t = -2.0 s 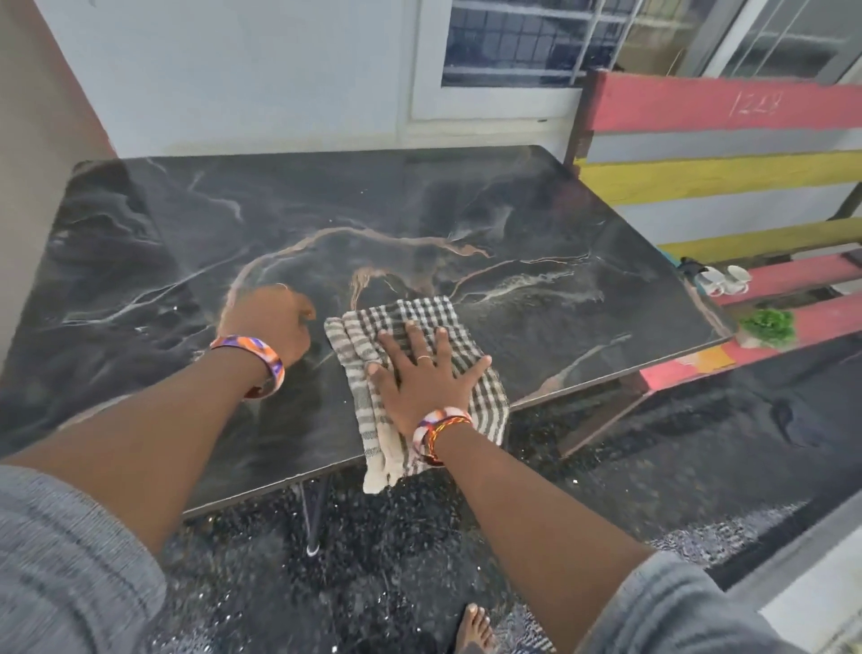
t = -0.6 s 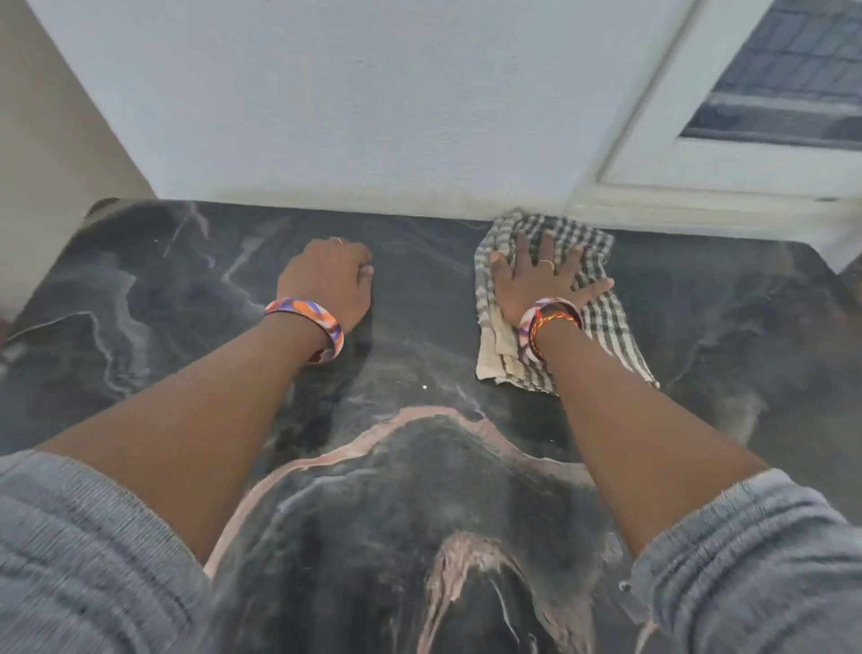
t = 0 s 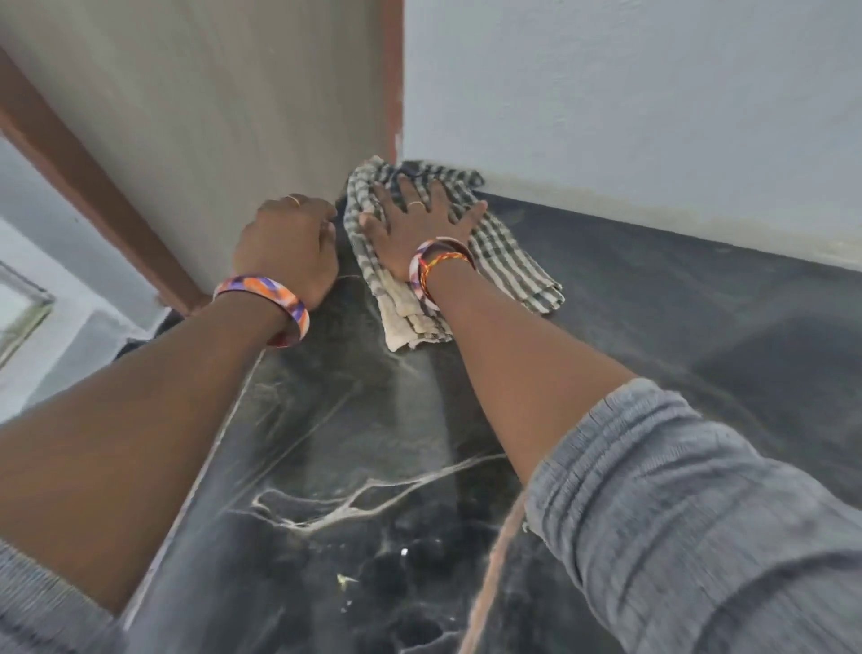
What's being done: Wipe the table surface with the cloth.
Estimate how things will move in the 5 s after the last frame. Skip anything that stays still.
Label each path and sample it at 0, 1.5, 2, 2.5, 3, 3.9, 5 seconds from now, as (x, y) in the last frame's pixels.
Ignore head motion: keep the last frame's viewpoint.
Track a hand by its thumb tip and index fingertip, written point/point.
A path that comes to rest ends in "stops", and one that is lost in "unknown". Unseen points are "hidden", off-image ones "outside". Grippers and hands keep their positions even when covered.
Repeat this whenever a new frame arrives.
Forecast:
checkered cloth: (434, 253) (500, 502) outside outside outside outside (376, 261)
left hand: (326, 222)/(326, 211) (282, 405)/(292, 368) (53, 497)/(85, 493) outside outside (1, 634)/(34, 602) (269, 233)/(292, 219)
right hand: (367, 212)/(378, 178) (440, 458)/(475, 392) outside outside outside outside (325, 203)/(349, 167)

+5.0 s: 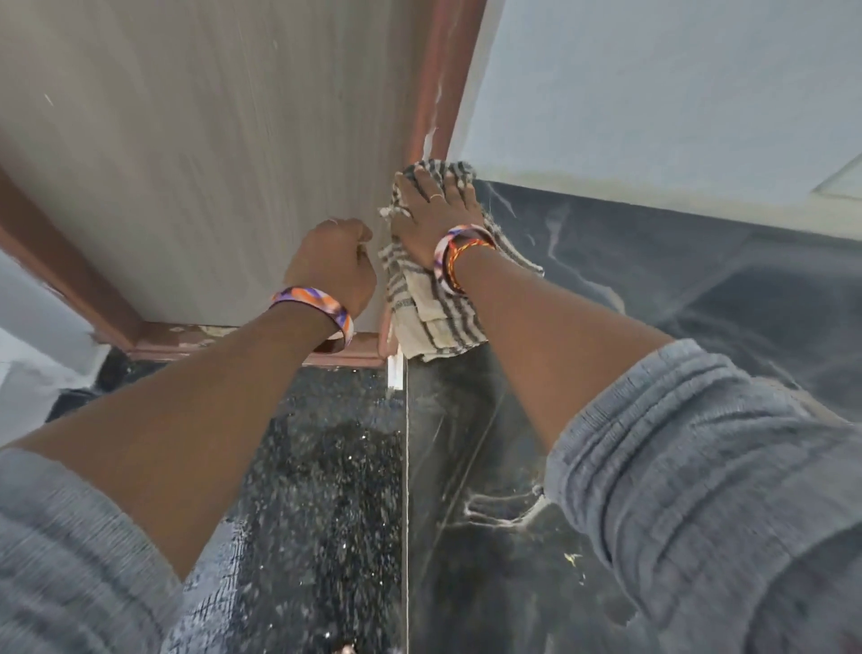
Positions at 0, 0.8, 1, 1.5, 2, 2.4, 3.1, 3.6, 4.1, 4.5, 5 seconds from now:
checkered cloth: (442, 263) (537, 420) (518, 581) outside outside outside outside outside outside outside outside
left hand: (351, 245)/(361, 229) (346, 352)/(359, 334) (357, 452)/(367, 415) outside outside outside outside outside outside (849, 290)/(833, 260) outside
right hand: (391, 209)/(402, 170) (482, 384)/(492, 324) (426, 570)/(420, 472) outside outside outside outside outside outside outside outside

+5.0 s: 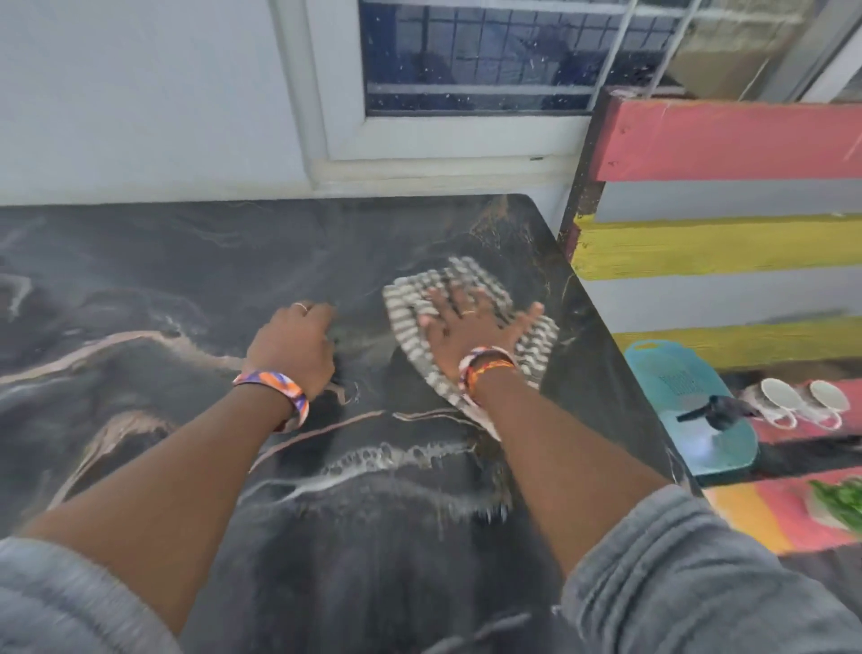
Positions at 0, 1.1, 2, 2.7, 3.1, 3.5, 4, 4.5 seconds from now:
checkered cloth: (465, 337) (212, 627) (309, 264) (321, 449) (146, 588) outside outside (51, 450)
left hand: (315, 341)/(326, 310) (37, 455)/(78, 412) (106, 246)/(124, 228) outside/(19, 339) outside outside outside outside
right hand: (430, 316)/(433, 283) (168, 599)/(206, 519) (265, 223)/(294, 206) (294, 400)/(341, 373) (107, 529)/(188, 486) outside outside (15, 397)/(87, 363)

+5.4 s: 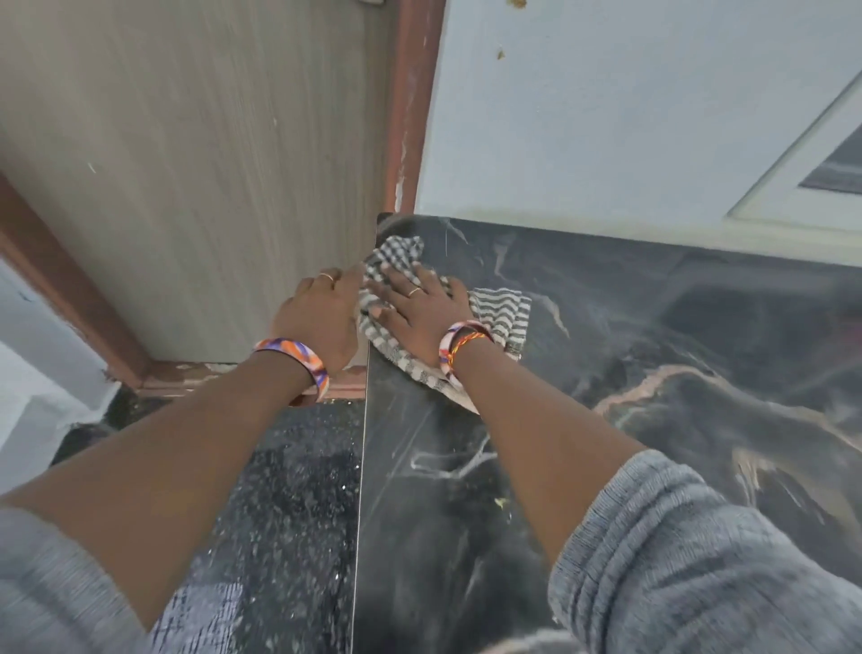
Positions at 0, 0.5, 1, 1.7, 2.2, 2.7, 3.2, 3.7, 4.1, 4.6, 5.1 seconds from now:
checkered cloth: (434, 320) (475, 619) outside outside outside outside outside outside outside outside outside
left hand: (346, 314)/(356, 262) (394, 622)/(386, 565) outside outside outside outside outside outside outside outside outside
right hand: (379, 304)/(367, 274) outside/(372, 577) outside outside outside outside outside outside outside outside outside

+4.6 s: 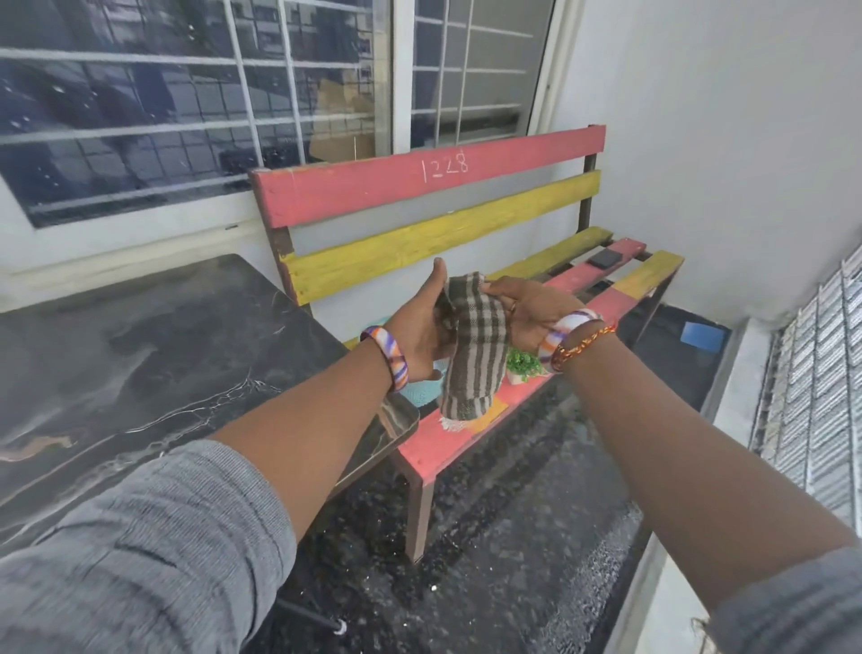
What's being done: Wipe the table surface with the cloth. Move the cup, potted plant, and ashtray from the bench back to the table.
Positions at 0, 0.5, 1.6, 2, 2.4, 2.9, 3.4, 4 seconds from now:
checkered cloth: (473, 347) (455, 329) (394, 297) (398, 344) (396, 349) (404, 353) stops
white ceramic cup: (470, 327) (470, 327) (470, 327) (470, 327) (470, 327) (470, 327) (466, 326) (384, 272)
white ceramic cup: (496, 317) (496, 317) (496, 317) (496, 317) (496, 317) (496, 317) (493, 319) (418, 259)
left hand: (440, 260)/(486, 311) (439, 280)/(413, 286) (375, 269)/(367, 283) (379, 329)/(369, 332) (387, 352)/(398, 357) (436, 299)/(431, 300) (474, 325)/(467, 318) (397, 264)/(371, 257)
right hand: (474, 294)/(474, 293) (484, 282)/(486, 265) (402, 273)/(407, 273) (407, 324)/(393, 310) (416, 341)/(415, 349) (464, 297)/(447, 297) (493, 317)/(482, 314) (409, 264)/(404, 252)

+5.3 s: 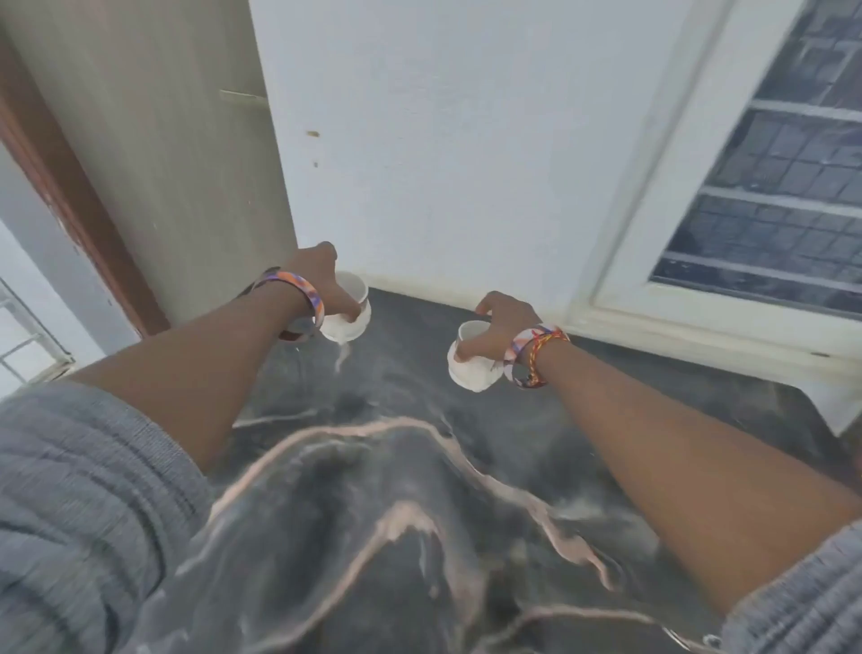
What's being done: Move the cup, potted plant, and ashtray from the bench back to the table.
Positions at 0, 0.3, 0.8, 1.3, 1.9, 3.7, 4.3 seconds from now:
white ceramic cup: (343, 309) (313, 277) (313, 283) (305, 279) (305, 279) hidden hidden
white ceramic cup: (474, 356) (397, 297) (361, 292) (369, 295) (369, 295) hidden hidden
left hand: (365, 311)/(336, 267) (321, 274)/(302, 239) (317, 281)/(305, 248) (355, 236)/(369, 222) (590, 324)/(614, 316) outside outside
right hand: (455, 349)/(473, 317) (394, 286)/(411, 277) (346, 288)/(375, 268) (380, 260)/(397, 250) (624, 351)/(629, 338) outside outside

